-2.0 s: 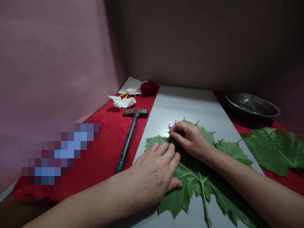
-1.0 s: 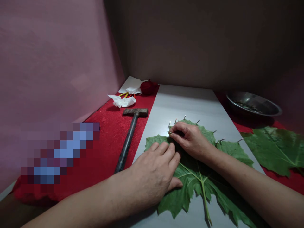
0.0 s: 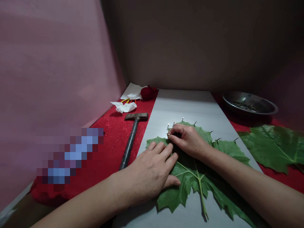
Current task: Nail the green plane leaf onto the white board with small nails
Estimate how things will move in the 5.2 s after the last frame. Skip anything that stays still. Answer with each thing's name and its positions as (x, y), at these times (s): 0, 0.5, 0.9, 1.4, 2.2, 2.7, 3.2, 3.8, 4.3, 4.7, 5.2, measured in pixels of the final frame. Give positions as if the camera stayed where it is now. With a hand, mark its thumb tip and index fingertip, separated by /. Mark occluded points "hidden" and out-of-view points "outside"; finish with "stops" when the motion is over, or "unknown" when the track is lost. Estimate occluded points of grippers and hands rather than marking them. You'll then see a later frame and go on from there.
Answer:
hammer with dark handle: (130, 144) (130, 144) (128, 148) (117, 151) (126, 169) (133, 168) (135, 171) (132, 174) (133, 174) (131, 177) (135, 176)
left hand: (181, 183)/(176, 159) (174, 182)/(175, 154) (139, 149)/(137, 136) (130, 140)/(130, 139) (130, 179)/(141, 143) (137, 179)/(152, 146) (137, 181)/(150, 149) (134, 185)/(145, 155) (135, 186)/(146, 154) (134, 186)/(147, 156) (137, 188)/(148, 154)
right hand: (171, 136)/(170, 139) (171, 136)/(170, 139) (171, 136)/(169, 140) (171, 136)/(169, 140) (171, 136)/(168, 139) (172, 136)/(168, 139) (173, 138)/(170, 139) (177, 137)/(170, 134) (181, 139)/(174, 141) (178, 146)/(167, 145) (176, 147)/(166, 146)

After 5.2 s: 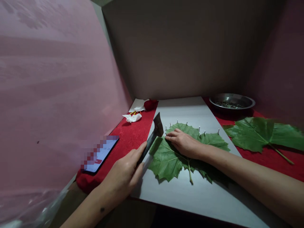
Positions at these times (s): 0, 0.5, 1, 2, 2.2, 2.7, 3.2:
hammer with dark handle: (141, 156) (144, 155) (145, 151) (141, 145) (147, 151) (144, 148) (132, 149)
left hand: (142, 162)/(148, 142) (148, 158)/(153, 139) (149, 153)/(154, 135) (148, 149)/(151, 129) (149, 152)/(154, 135) (150, 151)/(154, 133) (140, 146)/(138, 132)

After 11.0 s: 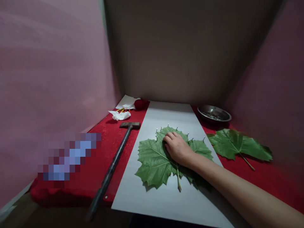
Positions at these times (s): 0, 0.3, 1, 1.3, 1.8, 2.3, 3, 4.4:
right hand: (167, 144)/(165, 144) (168, 143)/(164, 143) (171, 146)/(166, 145) (174, 144)/(165, 129) (173, 142)/(166, 128) (178, 138)/(167, 126) (170, 134)/(161, 128) (195, 171)/(188, 164)

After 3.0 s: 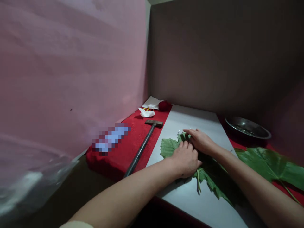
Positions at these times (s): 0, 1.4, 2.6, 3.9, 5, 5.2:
hammer with dark handle: (142, 148) (142, 148) (144, 141) (138, 147) stops
small metal nail: hidden hidden hidden (253, 129) (183, 131) (180, 133)
left hand: (203, 162)/(195, 150) (204, 160)/(197, 151) (147, 141)/(145, 133) (148, 141)/(147, 136) (146, 140)/(143, 142) (146, 140)/(143, 142)
right hand: (192, 137)/(182, 131) (216, 178)/(209, 169) (244, 129)/(242, 130) (259, 128)/(258, 127) (184, 132)/(184, 132) (181, 133)/(181, 134)

